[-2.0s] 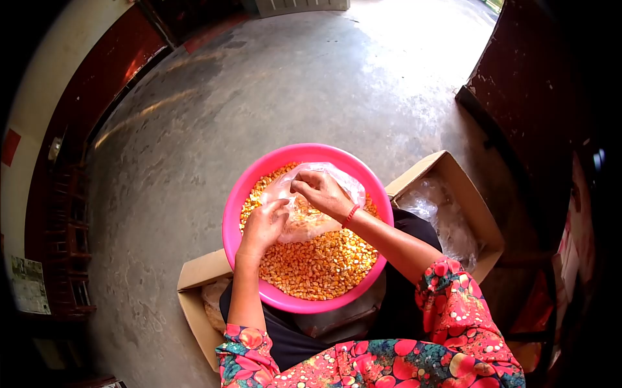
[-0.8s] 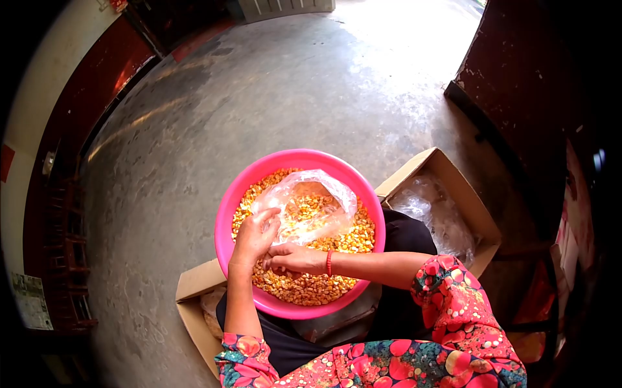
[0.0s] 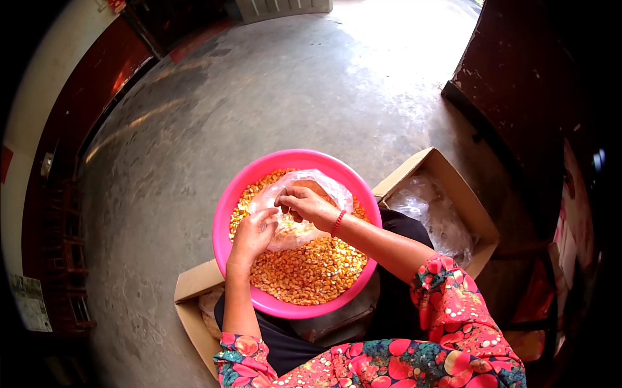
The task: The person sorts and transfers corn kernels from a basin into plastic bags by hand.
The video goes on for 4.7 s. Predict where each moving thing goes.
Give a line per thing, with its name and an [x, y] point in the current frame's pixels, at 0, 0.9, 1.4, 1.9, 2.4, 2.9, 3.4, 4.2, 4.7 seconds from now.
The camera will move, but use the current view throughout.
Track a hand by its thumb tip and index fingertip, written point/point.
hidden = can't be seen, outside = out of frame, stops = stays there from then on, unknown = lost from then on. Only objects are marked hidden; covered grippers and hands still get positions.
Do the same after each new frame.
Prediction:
right hand: [278, 200]/[277, 209] [283, 293]/[276, 286] [269, 285]/[274, 282] [261, 275]/[276, 282] [277, 198]/[280, 210] [282, 281]/[282, 276] [283, 289]/[284, 283] [267, 269]/[274, 277] [281, 193]/[282, 206]

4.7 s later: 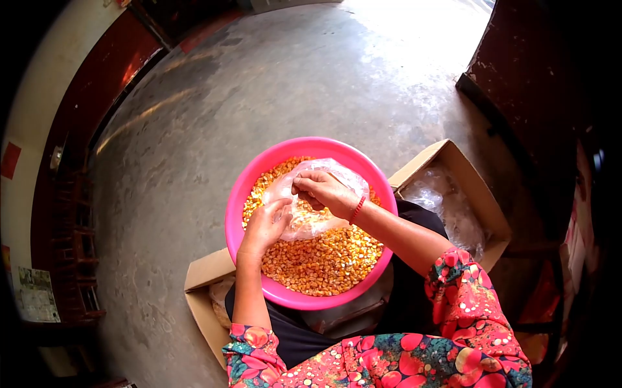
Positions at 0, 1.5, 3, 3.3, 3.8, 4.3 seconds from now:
clear plastic bag: [312, 209] [319, 198] stops
right hand: [296, 181]/[297, 194] [275, 250]/[280, 260] [295, 274]/[296, 270] [293, 273]/[288, 269] [296, 282]/[302, 275] [281, 275]/[291, 279]

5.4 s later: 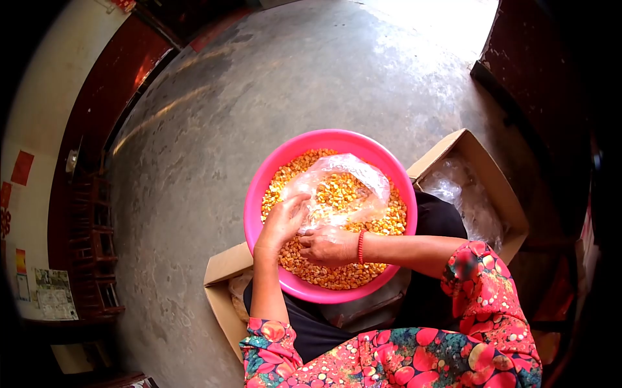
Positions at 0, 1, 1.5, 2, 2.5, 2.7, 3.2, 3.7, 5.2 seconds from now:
right hand: [310, 260]/[311, 256] [301, 252]/[307, 260] [313, 195]/[313, 199] [320, 239]/[324, 236] [347, 215]/[340, 207] [344, 190]/[337, 185] [330, 243]/[329, 236] [325, 256]/[320, 252] [337, 187]/[330, 180]

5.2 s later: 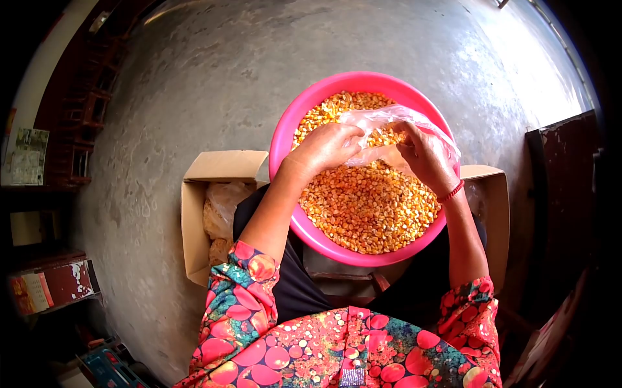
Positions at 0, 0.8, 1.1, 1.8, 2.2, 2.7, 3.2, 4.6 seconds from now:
left hand: [361, 148]/[361, 135] [360, 148]/[362, 135] [361, 148]/[361, 137] [360, 147]/[364, 136] [354, 135]/[361, 124] [354, 136]/[367, 125] [347, 135]/[361, 125] [350, 144]/[360, 132]
right hand: [403, 145]/[400, 134] [405, 143]/[403, 128] [375, 191]/[368, 190] [337, 218]/[343, 211] [347, 179]/[346, 195] [392, 117]/[377, 116] [336, 203]/[333, 195] [393, 125]/[382, 127]

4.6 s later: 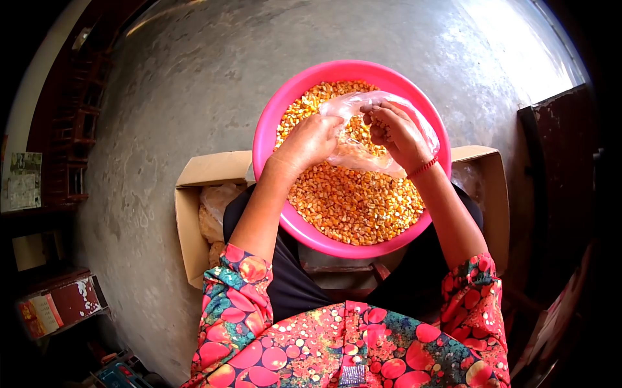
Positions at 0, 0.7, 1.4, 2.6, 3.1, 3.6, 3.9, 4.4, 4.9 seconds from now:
right hand: [374, 111]/[363, 114] [339, 146]/[334, 154] [327, 214]/[332, 209] [341, 176]/[335, 171] [323, 214]/[329, 207] [317, 199]/[326, 208] [323, 181]/[330, 196] [391, 102]/[381, 101] [335, 195]/[337, 190]

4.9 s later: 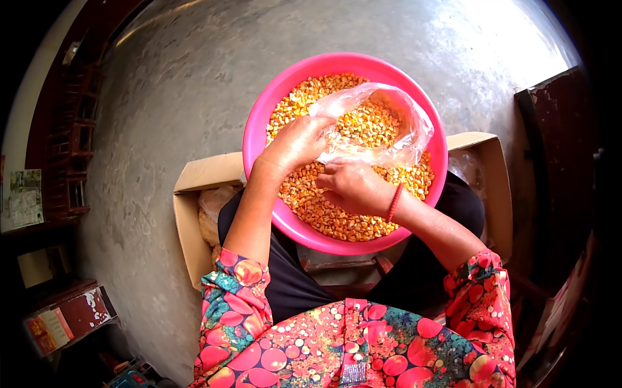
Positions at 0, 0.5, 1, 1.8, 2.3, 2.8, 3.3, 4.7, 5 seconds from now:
right hand: [327, 192]/[329, 187] [324, 212]/[328, 207] [314, 177]/[319, 193] [361, 99]/[357, 101] [323, 199]/[325, 195] [315, 198]/[317, 197] [352, 125]/[345, 133] [324, 207]/[330, 205] [317, 187]/[318, 199]

